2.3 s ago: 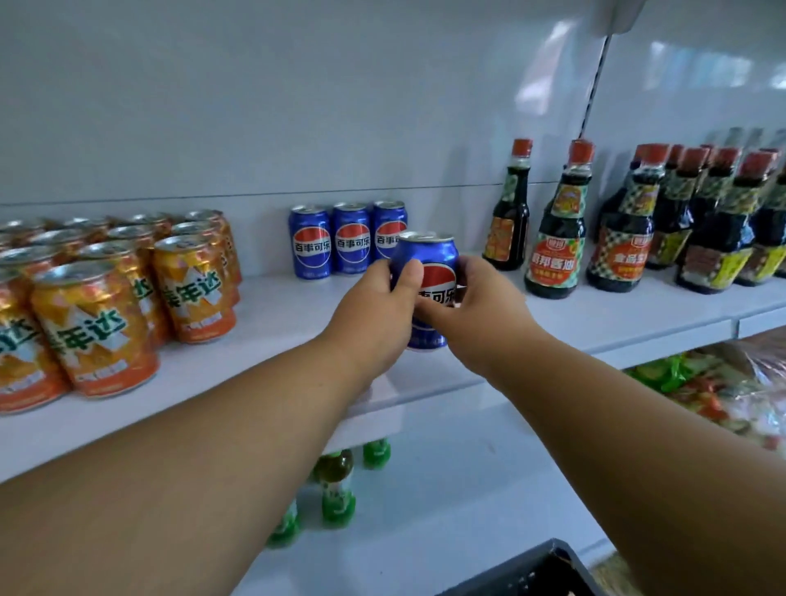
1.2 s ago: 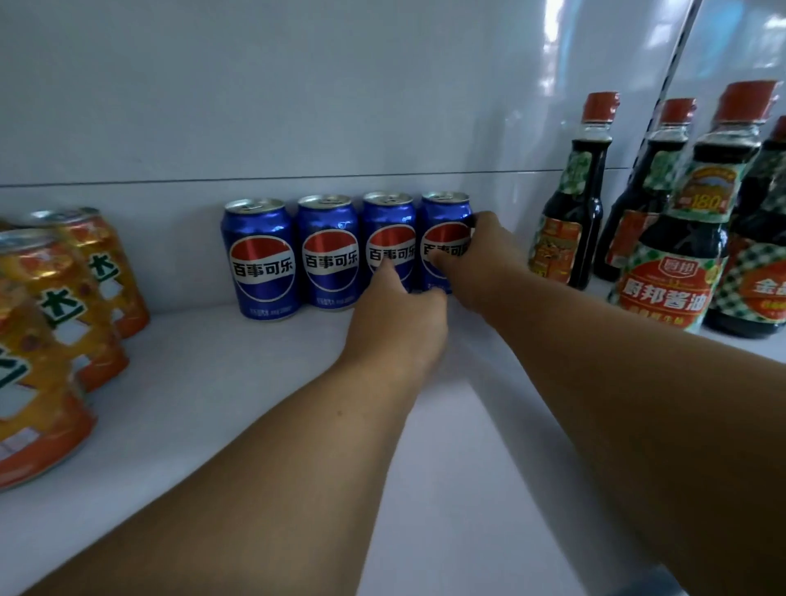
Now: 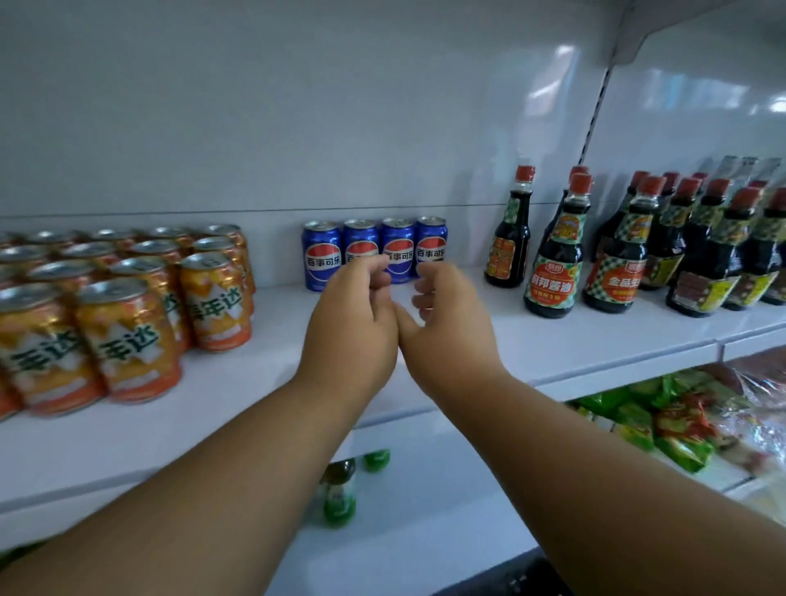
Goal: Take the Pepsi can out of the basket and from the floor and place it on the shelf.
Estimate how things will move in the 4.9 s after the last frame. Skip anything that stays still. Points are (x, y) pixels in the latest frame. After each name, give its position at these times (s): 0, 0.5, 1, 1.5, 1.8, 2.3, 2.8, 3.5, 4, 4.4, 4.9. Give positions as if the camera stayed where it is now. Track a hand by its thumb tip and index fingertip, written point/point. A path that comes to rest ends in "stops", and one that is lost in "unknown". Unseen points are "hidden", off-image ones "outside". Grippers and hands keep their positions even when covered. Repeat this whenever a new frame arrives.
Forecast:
blue Pepsi can: hidden hidden outside outside outside outside outside outside outside (389, 387) (408, 288)
left hand: (381, 285)/(388, 252) outside outside outside outside outside outside outside outside (359, 386)/(406, 355) (381, 288)/(392, 284)
right hand: (388, 300)/(412, 261) outside outside outside outside outside outside unknown

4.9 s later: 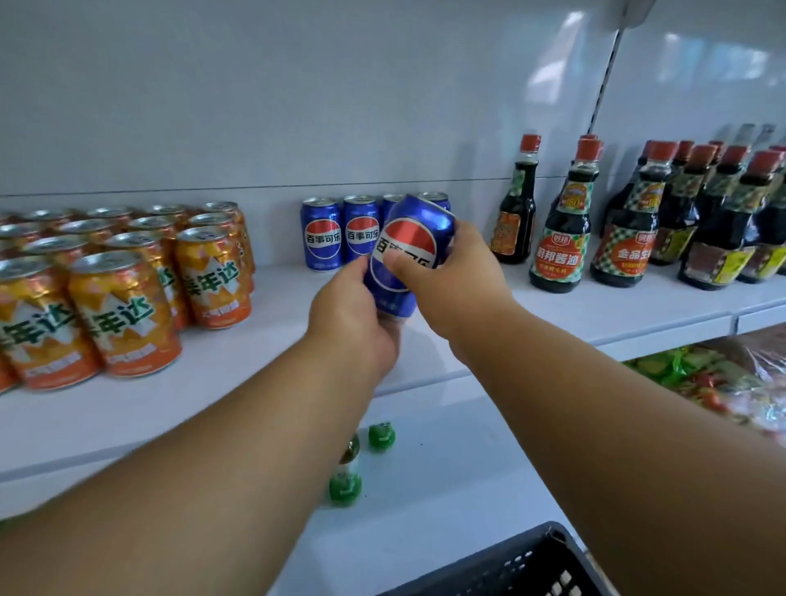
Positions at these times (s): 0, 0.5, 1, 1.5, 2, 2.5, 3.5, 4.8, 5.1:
blue Pepsi can: (409, 256) (357, 258) (337, 250) (329, 245) stops
left hand: (382, 257)/(393, 253) (325, 268)/(338, 256) (326, 257)/(328, 241) (318, 264)/(324, 239) (263, 294)/(252, 262) unknown
right hand: (382, 253)/(424, 228) (335, 265)/(369, 237) (329, 262)/(346, 230) (322, 254)/(347, 224) (276, 294)/(294, 259) unknown

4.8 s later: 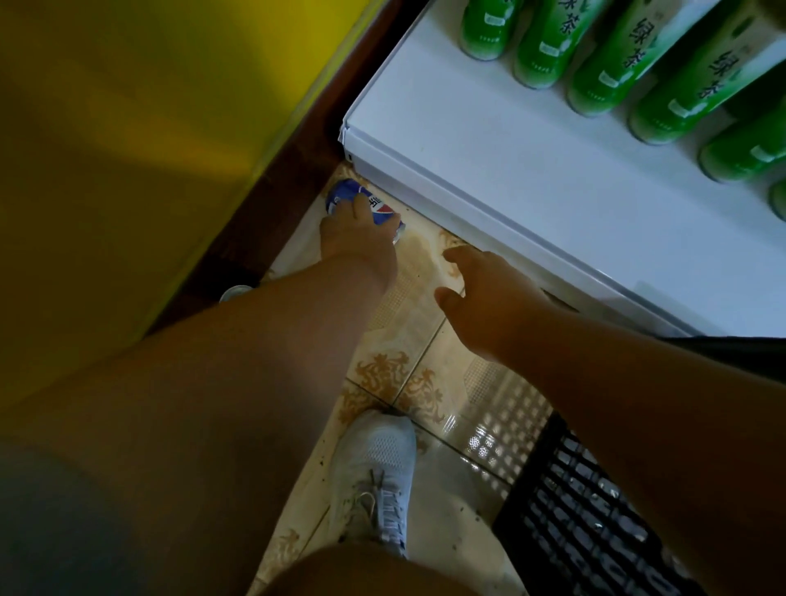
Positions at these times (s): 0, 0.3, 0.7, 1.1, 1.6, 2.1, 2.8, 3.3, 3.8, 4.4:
blue Pepsi can: (365, 210) (361, 226) (345, 254) (385, 283) (658, 317) hidden hidden hidden hidden hidden
left hand: (382, 255)/(393, 204) (364, 259)/(372, 211) (345, 282)/(357, 230) (390, 310)/(380, 263) (734, 290)/(603, 235) unknown
right hand: (433, 283)/(444, 240) (428, 281)/(439, 239) (423, 288)/(431, 248) (435, 292)/(446, 250) (723, 309)/(677, 282) unknown

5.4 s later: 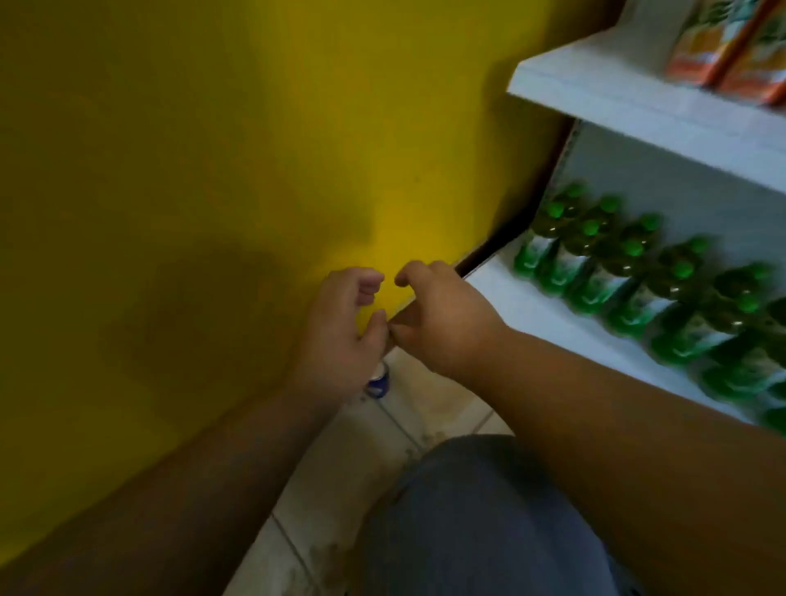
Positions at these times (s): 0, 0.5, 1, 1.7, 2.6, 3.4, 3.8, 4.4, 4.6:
blue Pepsi can: (377, 380) (377, 380) (384, 371) (395, 357) outside outside outside outside outside
left hand: (378, 313)/(377, 282) (390, 372)/(377, 366) (382, 375)/(377, 348) (386, 353)/(377, 345) unknown
right hand: (388, 331)/(397, 285) (384, 373)/(390, 336) (391, 374)/(393, 341) (404, 361)/(408, 325) unknown

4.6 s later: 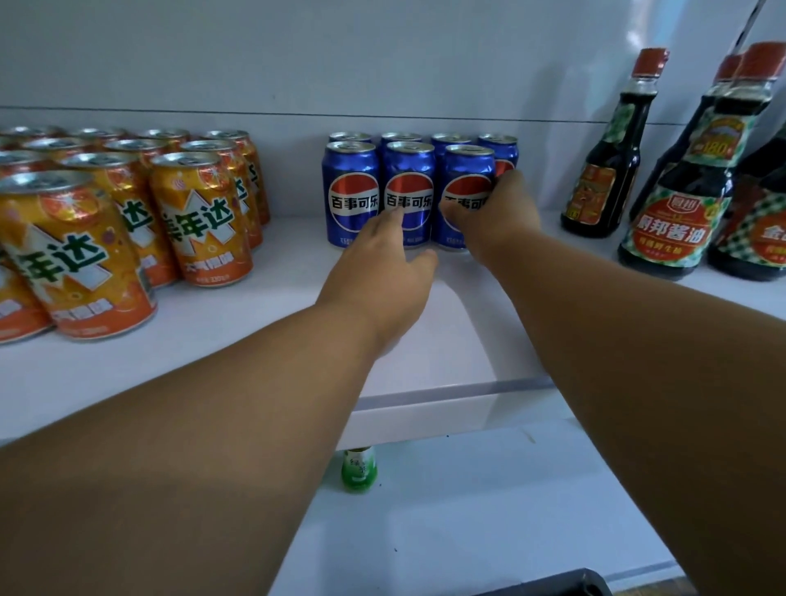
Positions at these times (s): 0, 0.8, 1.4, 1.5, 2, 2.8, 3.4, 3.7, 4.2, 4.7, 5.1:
blue Pepsi can: hidden hidden hidden hidden hidden outside outside outside hidden hidden (608, 236)
left hand: (428, 242)/(399, 196) (411, 247)/(400, 196) (648, 387)/(643, 253) outside outside outside outside outside outside outside/(762, 445) (593, 233)/(544, 224)
right hand: (441, 200)/(484, 181) (443, 201)/(483, 184) (653, 342)/(715, 241) outside outside outside/(730, 592) outside outside unknown

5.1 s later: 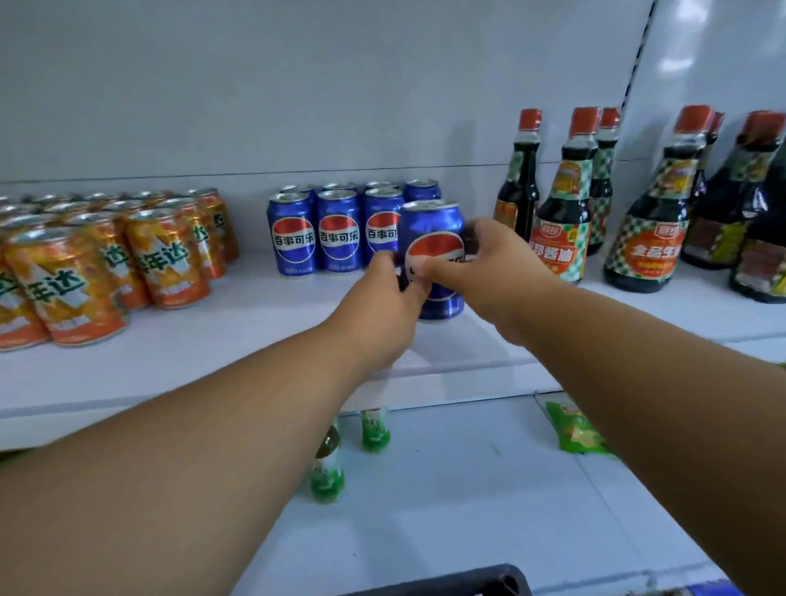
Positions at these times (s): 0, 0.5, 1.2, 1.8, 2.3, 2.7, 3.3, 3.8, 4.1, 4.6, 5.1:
blue Pepsi can: (432, 259) (432, 228) stops
blue Pepsi can: outside outside outside outside outside outside outside outside outside outside (70, 554)
left hand: (431, 258)/(412, 252) (413, 275)/(412, 230) (413, 275)/(412, 225) (605, 416)/(612, 354) outside outside outside (760, 578)/(732, 549) outside outside outside/(130, 556)
right hand: (408, 260)/(439, 238) (410, 232)/(434, 216) (410, 227)/(441, 213) (597, 386)/(621, 331) outside outside outside outside outside/(693, 582) outside outside/(91, 423)

